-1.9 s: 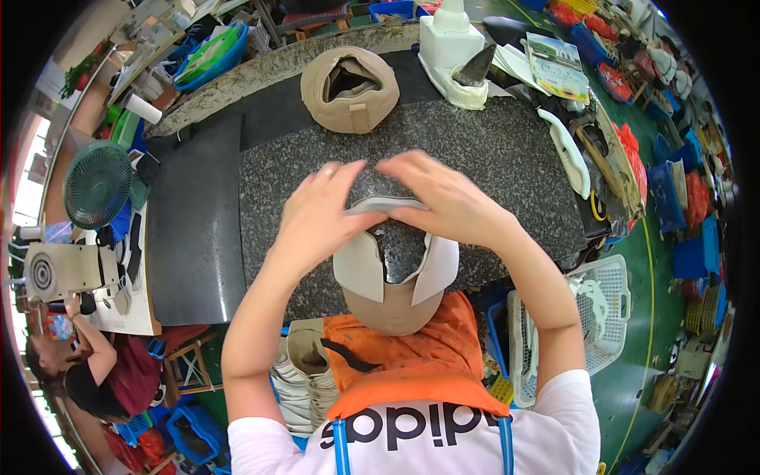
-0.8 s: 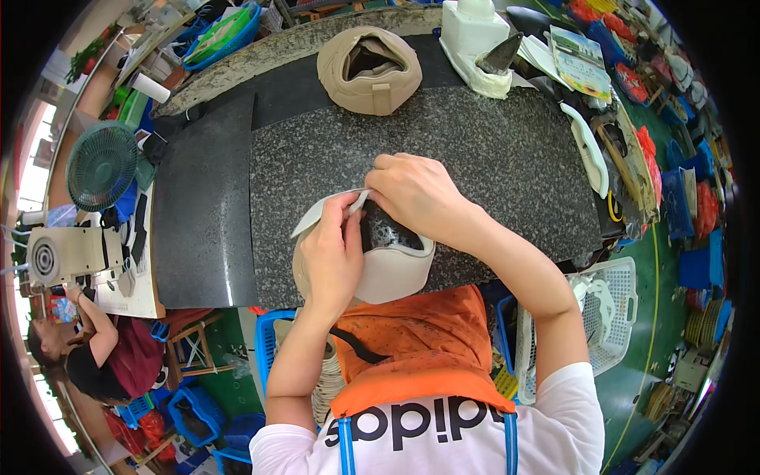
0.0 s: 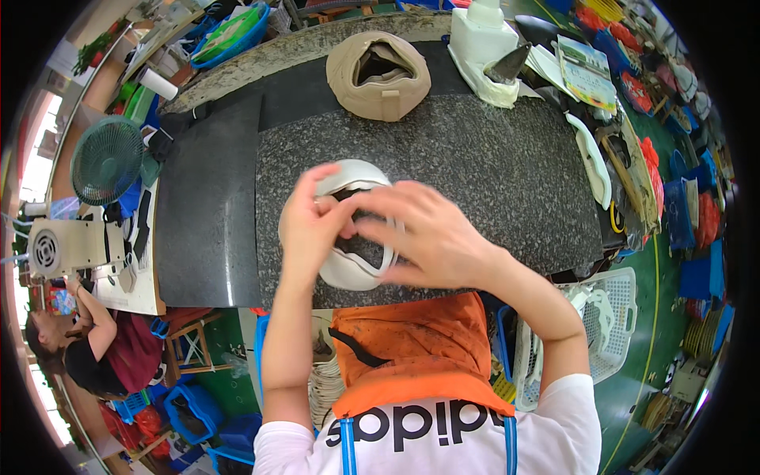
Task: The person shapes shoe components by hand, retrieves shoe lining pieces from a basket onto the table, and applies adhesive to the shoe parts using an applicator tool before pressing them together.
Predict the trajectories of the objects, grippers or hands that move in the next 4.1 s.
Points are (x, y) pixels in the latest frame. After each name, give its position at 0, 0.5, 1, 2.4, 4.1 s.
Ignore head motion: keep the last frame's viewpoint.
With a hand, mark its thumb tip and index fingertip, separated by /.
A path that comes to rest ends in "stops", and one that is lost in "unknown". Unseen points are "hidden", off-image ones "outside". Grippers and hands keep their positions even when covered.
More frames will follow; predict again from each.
tan shoe upper with white lining: (344, 226) (344, 208) (366, 210) (326, 206) (346, 222)
left hand: (347, 195)/(341, 177) (308, 232)/(334, 189) (380, 217)/(367, 184) (338, 259)/(318, 207) (310, 249)/(334, 203)
right hand: (380, 260)/(376, 228) (377, 235)/(380, 203) (404, 180)/(408, 174) (357, 154)/(368, 157) (408, 266)/(389, 229)

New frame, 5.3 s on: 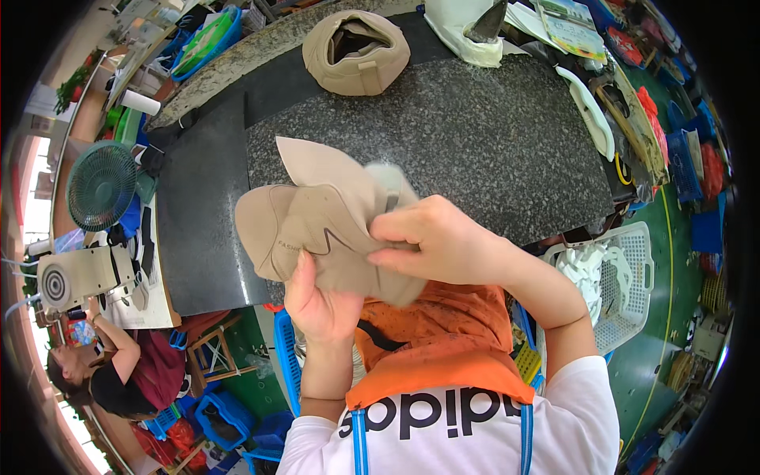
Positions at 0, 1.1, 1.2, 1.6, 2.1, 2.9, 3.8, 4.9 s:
tan shoe upper with white lining: (332, 226) (339, 228) (341, 222) (358, 226) (376, 202) (373, 211) (412, 237) (432, 207)
left hand: (289, 253)/(305, 205) (365, 250)/(363, 205) (368, 247)/(363, 202) (380, 257)/(376, 200) (378, 259)/(388, 209) (296, 240)/(286, 213) (378, 259)/(370, 219) (406, 230)/(405, 204)
right hand: (383, 272)/(393, 249) (387, 240)/(415, 233) (387, 235)/(415, 227) (393, 244)/(399, 220) (493, 233)/(491, 227) (416, 267)/(407, 252) (429, 247)/(399, 222) (447, 239)/(438, 194)

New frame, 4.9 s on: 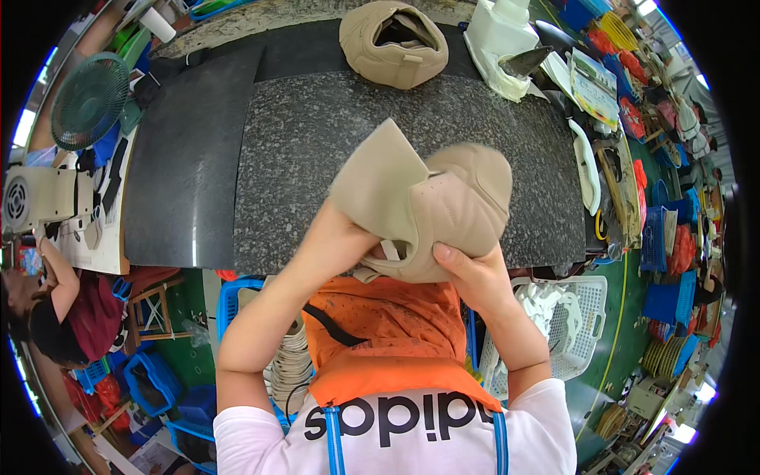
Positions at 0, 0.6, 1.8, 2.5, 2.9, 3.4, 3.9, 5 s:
tan shoe upper with white lining: (430, 211) (441, 211) (451, 240) (445, 240) (458, 224) (443, 208) (454, 159) (402, 170)
left hand: (398, 227)/(403, 201) (407, 280)/(407, 268) (430, 282)/(421, 281) (429, 278)/(430, 265) (425, 249)/(412, 248) (423, 256)/(413, 254) (396, 261)/(430, 234) (420, 234)/(434, 177)
right hand: (439, 245)/(439, 200) (455, 239)/(451, 195) (467, 250)/(449, 200) (460, 242)/(448, 203) (450, 244)/(453, 203) (443, 254)/(436, 211) (443, 205)/(440, 178) (434, 224)/(424, 210)

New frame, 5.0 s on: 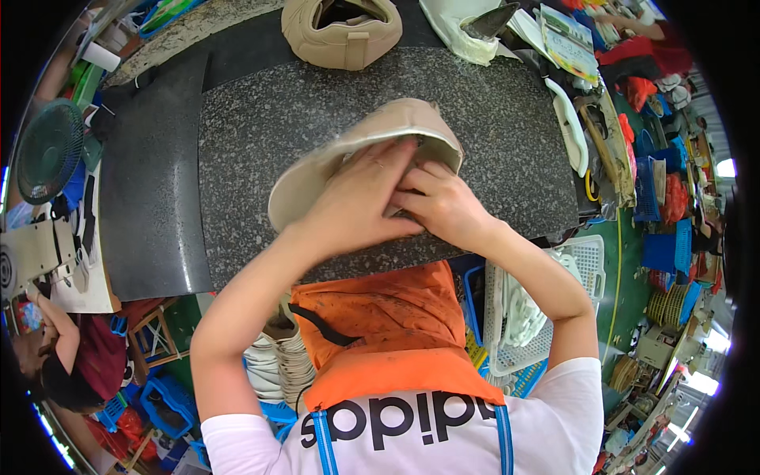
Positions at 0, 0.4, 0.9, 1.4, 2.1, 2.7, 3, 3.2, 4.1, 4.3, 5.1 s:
tan shoe upper with white lining: (368, 154) (383, 155) (398, 151) (407, 173) (394, 185) (372, 195) (364, 195) (362, 192) (396, 173) (395, 171) (439, 170)
left hand: (398, 221)/(404, 158) (365, 234)/(391, 209) (408, 250)/(383, 232) (404, 250)/(392, 218) (431, 257)/(412, 224) (340, 237)/(354, 195) (351, 216)/(370, 183) (325, 194)/(347, 169) (374, 253)/(370, 232) (382, 249)/(371, 229) (420, 249)/(411, 231)
right hand: (412, 207)/(398, 194) (447, 197)/(439, 188) (438, 176)/(420, 174) (458, 141)/(430, 146) (437, 131)/(403, 136) (454, 186)/(464, 152) (394, 264)/(414, 239) (384, 264)/(412, 250) (426, 165)/(394, 163) (424, 170)/(393, 159) (485, 140)/(456, 123)

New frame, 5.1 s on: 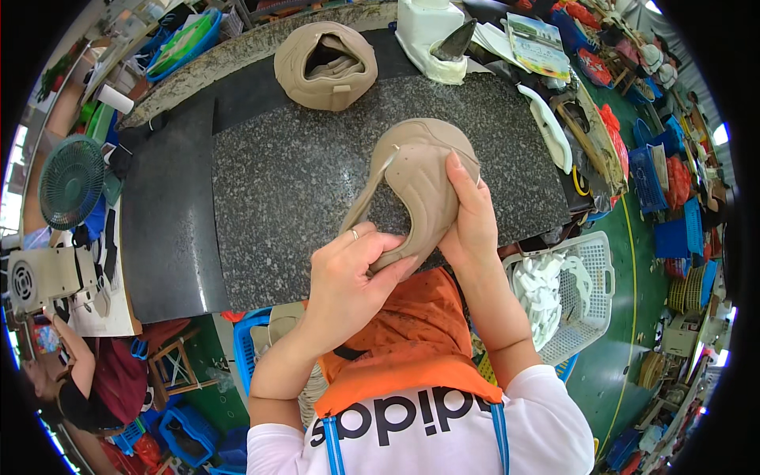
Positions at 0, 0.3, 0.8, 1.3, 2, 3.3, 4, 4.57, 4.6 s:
tan shoe upper with white lining: (416, 190) (418, 211) (417, 203) (389, 220) (369, 265) (411, 218) (370, 219) (371, 234) (372, 233)
left hand: (407, 263)/(396, 246) (413, 289)/(401, 286) (410, 279)/(403, 264) (372, 292)/(370, 253) (368, 292)/(365, 280) (348, 303)/(358, 277) (309, 251)/(334, 228) (316, 241)/(331, 210) (316, 238)/(331, 208)
right hand: (454, 158)/(429, 146) (448, 168)/(424, 155) (453, 172)/(430, 158) (431, 201)/(448, 148) (393, 294)/(405, 271) (455, 181)/(436, 181) (428, 192)/(409, 187) (423, 187)/(413, 195) (424, 182)/(412, 192)

